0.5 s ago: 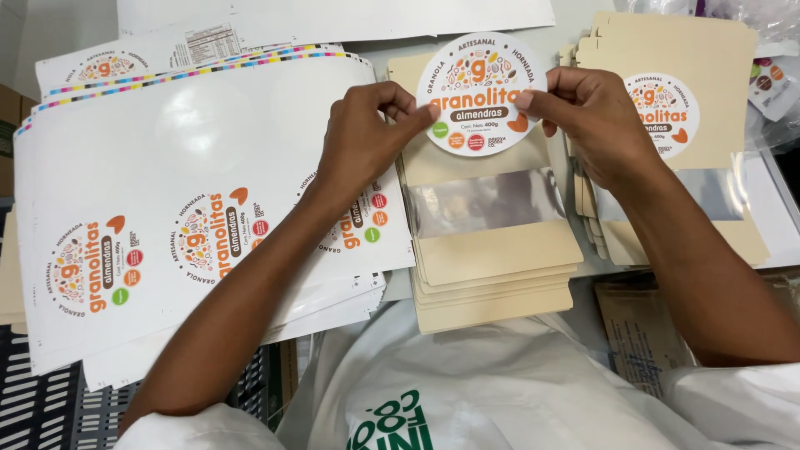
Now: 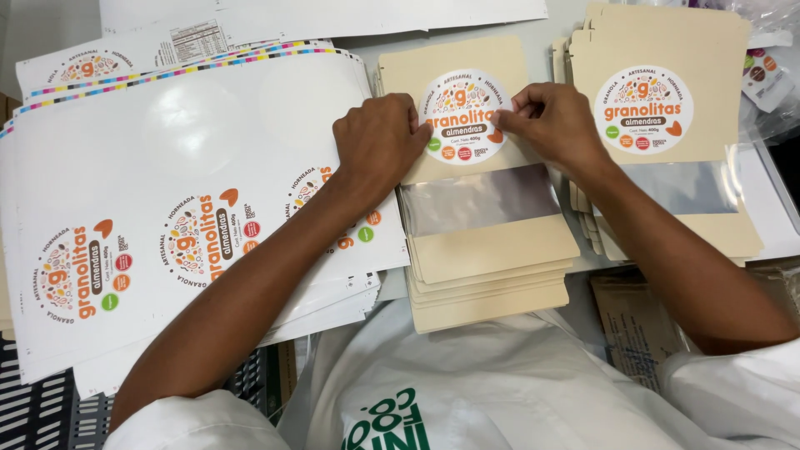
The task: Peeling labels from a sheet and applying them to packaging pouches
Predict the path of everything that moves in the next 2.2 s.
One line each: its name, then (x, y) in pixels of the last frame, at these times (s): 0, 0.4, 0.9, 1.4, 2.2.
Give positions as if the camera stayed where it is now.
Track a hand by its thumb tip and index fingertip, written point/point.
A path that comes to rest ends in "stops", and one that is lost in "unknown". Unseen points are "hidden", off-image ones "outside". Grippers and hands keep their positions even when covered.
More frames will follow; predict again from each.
round granolitas label: (465, 116) (456, 125) (467, 103) (640, 83) (633, 86)
kraft pouch with clear window: (472, 160) (472, 160) (484, 138) (657, 123) (646, 129)
left hand: (423, 128)/(410, 135) (412, 89)/(392, 64) (399, 40)/(378, 34) (387, 277)/(378, 239) (377, 219)/(366, 205)
right hand: (492, 118)/(510, 125) (458, 137)/(459, 90) (534, 155)/(556, 129) (698, 98)/(707, 98) (372, 193)/(375, 196)

